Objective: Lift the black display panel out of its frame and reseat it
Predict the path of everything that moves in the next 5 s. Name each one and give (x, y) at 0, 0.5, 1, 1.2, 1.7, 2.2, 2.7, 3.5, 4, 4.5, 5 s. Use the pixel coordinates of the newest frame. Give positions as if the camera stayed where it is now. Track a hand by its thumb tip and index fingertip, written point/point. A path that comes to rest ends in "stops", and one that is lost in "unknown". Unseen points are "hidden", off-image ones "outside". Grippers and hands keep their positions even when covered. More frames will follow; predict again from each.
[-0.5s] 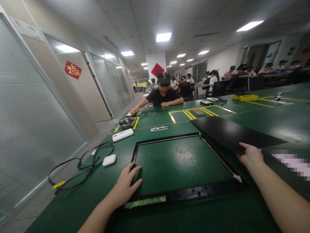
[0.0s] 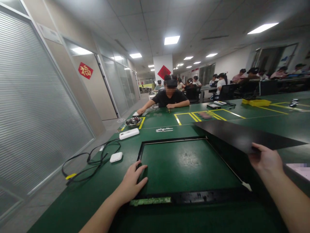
black display panel: (217, 141) (194, 143) (168, 157) (158, 157) (174, 159) (176, 159) (178, 160) (180, 163) (183, 163) (184, 163) (186, 163)
left hand: (145, 179)/(147, 168) (122, 152)/(135, 153) (121, 161)/(120, 152) (110, 157)/(112, 150) (133, 164)/(132, 155) (136, 164)/(135, 156) (138, 165)/(138, 158) (139, 171)/(142, 168) (142, 175)/(141, 166) (140, 173)/(143, 170) (139, 170)/(143, 170)

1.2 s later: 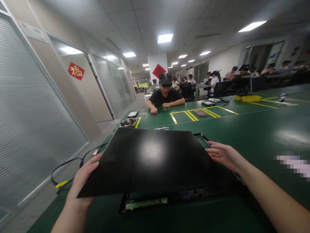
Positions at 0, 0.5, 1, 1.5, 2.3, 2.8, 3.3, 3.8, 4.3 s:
black display panel: (154, 157) (171, 158) (172, 158) (175, 159) (176, 162) (180, 161) (181, 161) stops
left hand: (103, 161)/(104, 153) (128, 166)/(126, 157) (130, 166)/(129, 157) (133, 167)/(133, 160) (135, 172)/(138, 169) (138, 176)/(137, 168) (136, 174)/(139, 172) stops
right hand: (210, 147)/(207, 142) (219, 143)/(216, 143) (218, 143)/(217, 142) (215, 148)/(216, 148) (210, 149)/(213, 153) (213, 148)/(216, 152) (218, 147)/(218, 148) (221, 145)/(221, 145) (223, 144)/(223, 144)

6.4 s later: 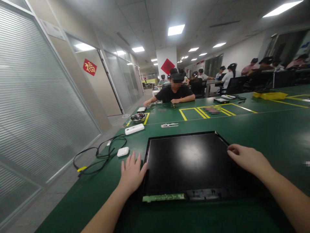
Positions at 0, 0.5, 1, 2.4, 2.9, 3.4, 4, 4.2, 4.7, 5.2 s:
black display panel: (189, 160) (187, 161) (181, 157) (176, 151) (214, 139) (255, 127) (252, 134) (252, 134) (224, 140) (192, 147)
left hand: (145, 164)/(139, 156) (144, 167)/(145, 157) (141, 156)/(140, 150) (131, 157)/(136, 147) (135, 153)/(140, 151) (138, 161)/(136, 161) (139, 165)/(138, 162) (139, 164)/(139, 162) (141, 167)/(142, 166) (133, 149)/(142, 150)
right hand: (228, 150)/(228, 150) (218, 156)/(216, 147) (214, 154)/(211, 146) (222, 149)/(220, 151) unknown

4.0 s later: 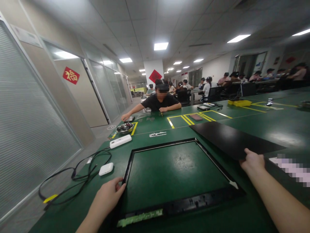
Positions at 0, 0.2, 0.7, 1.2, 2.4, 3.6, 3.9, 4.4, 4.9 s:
black display panel: (230, 138) (230, 138) (208, 146) (180, 156) (170, 165) (172, 168) stops
left hand: (124, 183)/(124, 180) (124, 182)/(125, 179) (127, 185)/(129, 184) (117, 165)/(128, 165) (129, 171)/(128, 164) (135, 175)/(135, 169) stops

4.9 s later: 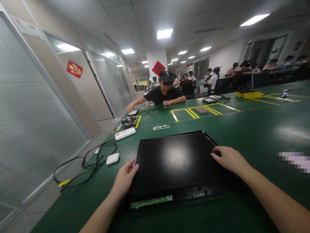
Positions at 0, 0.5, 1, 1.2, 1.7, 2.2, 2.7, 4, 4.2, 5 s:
left hand: (140, 165)/(139, 160) (137, 164)/(136, 154) (138, 167)/(137, 158) (139, 168)/(137, 160) (141, 168)/(137, 161) (138, 167)/(139, 161) (139, 176)/(138, 166) (131, 198)/(142, 199) (131, 199)/(142, 200) (138, 202)/(142, 202)
right hand: (212, 153)/(213, 155) (213, 153)/(213, 153) (215, 154)/(213, 153) (216, 155)/(213, 152) (216, 155)/(213, 152) (222, 156)/(212, 152) (221, 152)/(214, 153) (221, 153)/(214, 152) (220, 154)/(214, 152) (215, 153)/(214, 153)

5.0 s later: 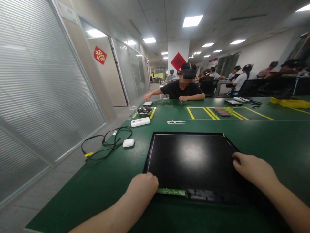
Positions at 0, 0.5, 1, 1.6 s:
left hand: (149, 187)/(152, 187) (149, 186)/(152, 188) (146, 184)/(149, 188) (149, 155)/(144, 148)
right hand: (235, 159)/(232, 160) (238, 158)/(235, 158) (237, 158)/(232, 159) (244, 156)/(238, 150)

